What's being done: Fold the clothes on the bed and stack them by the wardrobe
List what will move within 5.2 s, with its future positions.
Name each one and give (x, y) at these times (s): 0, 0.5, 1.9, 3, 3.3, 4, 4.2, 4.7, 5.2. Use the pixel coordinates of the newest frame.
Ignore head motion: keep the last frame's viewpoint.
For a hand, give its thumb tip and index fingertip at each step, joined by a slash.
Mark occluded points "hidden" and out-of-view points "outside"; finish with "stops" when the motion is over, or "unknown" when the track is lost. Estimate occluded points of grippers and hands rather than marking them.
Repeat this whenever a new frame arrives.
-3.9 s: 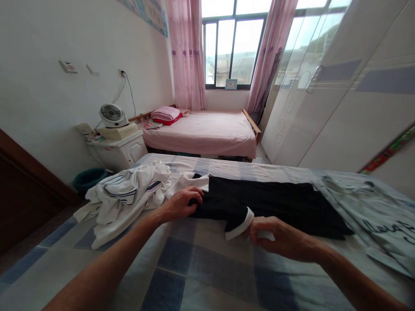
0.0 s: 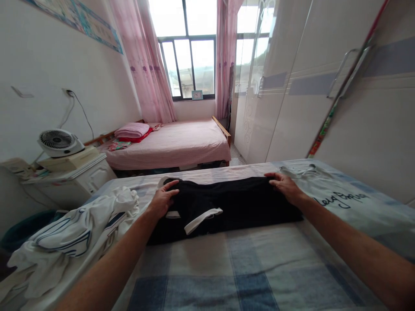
left hand: (181, 192)/(179, 182) (176, 179)/(178, 177) (178, 186)/(178, 188) (183, 196)/(183, 186) (183, 196)/(182, 187) (183, 196)/(182, 187) (183, 196)/(183, 187) (172, 221)/(189, 205) (178, 228)/(194, 209)
right hand: (270, 184)/(264, 177) (269, 180)/(266, 177) (266, 174)/(264, 175) (255, 187)/(258, 180) (256, 187)/(258, 180) (255, 186)/(258, 180) (255, 186)/(258, 180) (240, 210)/(231, 194) (223, 217)/(214, 205)

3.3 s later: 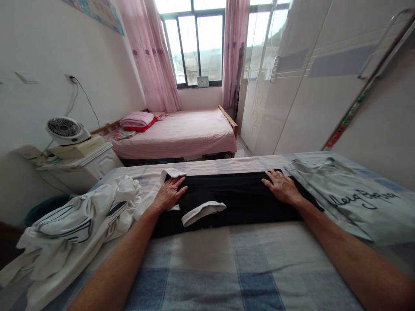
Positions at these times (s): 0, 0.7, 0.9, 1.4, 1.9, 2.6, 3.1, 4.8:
left hand: (186, 187)/(185, 178) (186, 187)/(185, 178) (186, 187)/(186, 178) (174, 213)/(191, 197) (180, 220)/(197, 201) (190, 205)/(193, 205) (192, 185)/(189, 181) (159, 195)/(159, 198)
right hand: (264, 180)/(266, 173) (263, 180)/(266, 173) (263, 180)/(266, 173) (246, 204)/(236, 187) (227, 211)/(218, 198) (222, 215)/(216, 197) (217, 205)/(219, 197) (213, 207)/(215, 190)

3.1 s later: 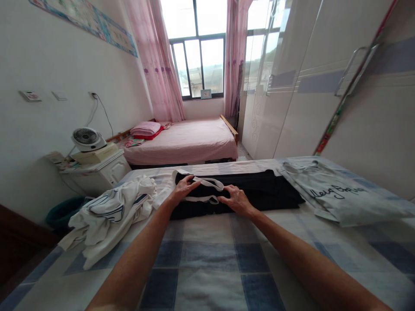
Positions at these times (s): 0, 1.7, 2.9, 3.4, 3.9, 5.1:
black polo shirt with white collar: (228, 193) (229, 193) (226, 194) (246, 181) (270, 192) (236, 191)
left hand: (199, 181)/(196, 179) (173, 189)/(172, 193) unknown
right hand: (219, 197)/(220, 192) (216, 199)/(218, 187) (218, 194)/(219, 184) (261, 169)/(245, 172) unknown

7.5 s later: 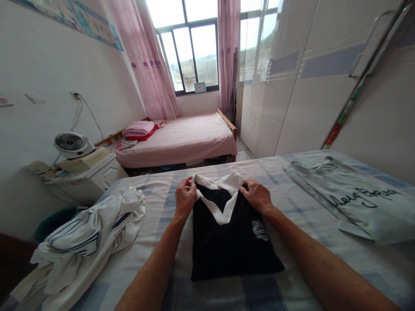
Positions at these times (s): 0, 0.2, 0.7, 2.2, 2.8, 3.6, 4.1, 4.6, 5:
black polo shirt with white collar: (230, 228) (230, 229) (229, 227) (232, 227) (229, 227) (227, 226) (222, 230) (221, 228) (215, 225)
left hand: (194, 184)/(194, 178) (199, 187)/(198, 181) (203, 188)/(203, 182) (211, 197)/(209, 187) (266, 304)/(262, 262) (264, 303)/(265, 270) (264, 301)/(263, 271) (264, 300)/(264, 269) (261, 299)/(266, 268)
right hand: (241, 187)/(244, 187) (245, 186)/(244, 187) (239, 182)/(238, 185) (242, 187)/(240, 180) (229, 190)/(220, 191) (230, 186)/(225, 182) (201, 191)/(203, 195) (198, 198)/(198, 199) unknown

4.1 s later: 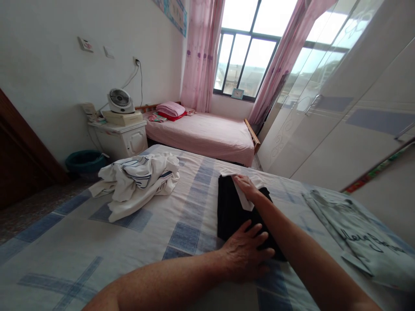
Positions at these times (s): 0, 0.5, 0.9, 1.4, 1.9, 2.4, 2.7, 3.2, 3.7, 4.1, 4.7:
left hand: (271, 271)/(274, 253) (272, 270)/(275, 252) (270, 268)/(278, 251) (270, 268)/(278, 252) (271, 268)/(279, 251) (271, 269)/(274, 253) (269, 254)/(272, 251) (244, 220)/(236, 203) (242, 219)/(236, 201) stops

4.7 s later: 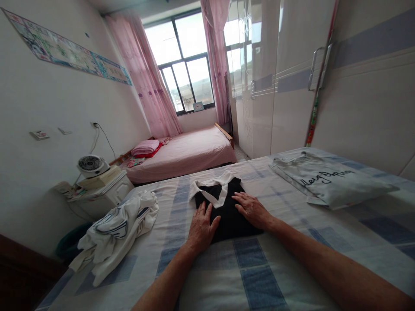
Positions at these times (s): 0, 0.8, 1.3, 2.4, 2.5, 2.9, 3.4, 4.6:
black polo shirt with white collar: (222, 206) (222, 206) (218, 195) (265, 145) (281, 121) (320, 174) (312, 171) (312, 171)
left hand: (218, 216)/(212, 204) (222, 237)/(237, 220) (214, 213)/(215, 205) (225, 221)/(228, 216) (224, 221)/(227, 216) (224, 222)/(227, 216) (227, 225)/(228, 218) (110, 213)/(114, 211)

